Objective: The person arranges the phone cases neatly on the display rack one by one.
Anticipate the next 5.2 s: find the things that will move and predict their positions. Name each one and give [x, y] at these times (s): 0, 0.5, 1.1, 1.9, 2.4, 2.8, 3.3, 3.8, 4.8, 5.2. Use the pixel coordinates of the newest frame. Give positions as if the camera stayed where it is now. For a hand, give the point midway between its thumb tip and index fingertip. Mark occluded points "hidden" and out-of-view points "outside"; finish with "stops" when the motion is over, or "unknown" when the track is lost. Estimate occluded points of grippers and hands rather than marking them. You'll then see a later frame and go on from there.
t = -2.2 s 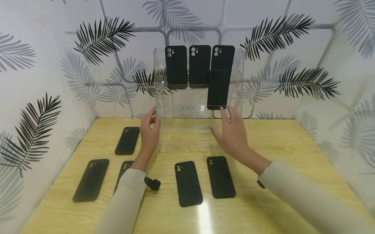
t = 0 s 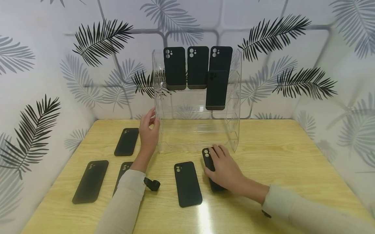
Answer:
black phone case: [214, 170] [211, 140] [202, 106] [199, 84] [198, 86] [196, 85] [197, 90] stops
right hand: [207, 154] [204, 127] [196, 93] [193, 75] [192, 77] [190, 76] [192, 81] [194, 84] [182, 144] [179, 164]

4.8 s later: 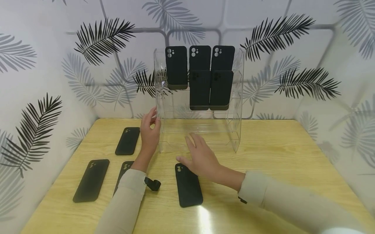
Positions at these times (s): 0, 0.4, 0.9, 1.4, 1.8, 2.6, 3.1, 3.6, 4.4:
black phone case: [189, 184] [189, 184] [188, 184] [188, 182] [185, 173] [183, 134] [184, 105] [181, 88] [178, 84]
right hand: [184, 144] [180, 163] [179, 167] [180, 165] [178, 156] [178, 123] [179, 94] [178, 79] [176, 77]

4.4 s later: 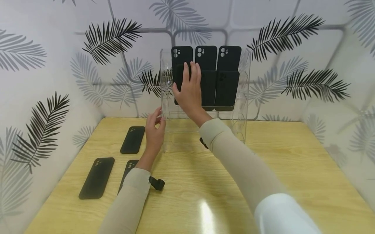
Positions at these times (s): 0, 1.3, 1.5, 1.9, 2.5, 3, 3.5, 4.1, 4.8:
left hand: [166, 114] [166, 113] [166, 113] [166, 113] [166, 113] [158, 113] [148, 125] [147, 128] [145, 126]
right hand: [181, 77] [202, 89] [221, 92] [245, 101] [243, 108] stops

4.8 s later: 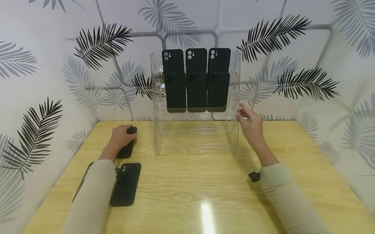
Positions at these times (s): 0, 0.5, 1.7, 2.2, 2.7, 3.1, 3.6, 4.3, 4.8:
black phone case: [127, 142] [123, 133] [200, 108] [211, 105] [215, 112] stops
left hand: [139, 128] [135, 118] [207, 95] [215, 94] [222, 100] [222, 101] [206, 106] [159, 137] [144, 157]

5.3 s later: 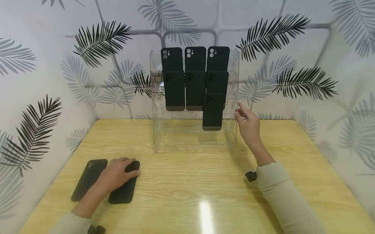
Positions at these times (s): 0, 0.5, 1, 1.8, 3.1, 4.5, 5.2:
black phone case: [124, 182] [123, 180] [139, 158] [171, 121] [192, 111] stops
left hand: [143, 161] [142, 159] [154, 141] [180, 107] [200, 100] [180, 106] [137, 131]

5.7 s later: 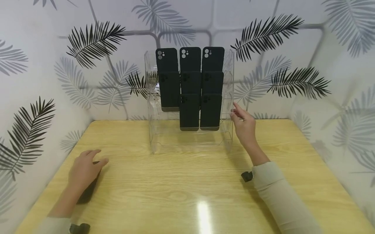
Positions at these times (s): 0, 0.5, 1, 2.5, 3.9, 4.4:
black phone case: [85, 183] [85, 183] [86, 183] [139, 130] [167, 104] [168, 112]
left hand: [113, 152] [108, 158] [109, 160] [152, 113] [174, 91] [177, 99]

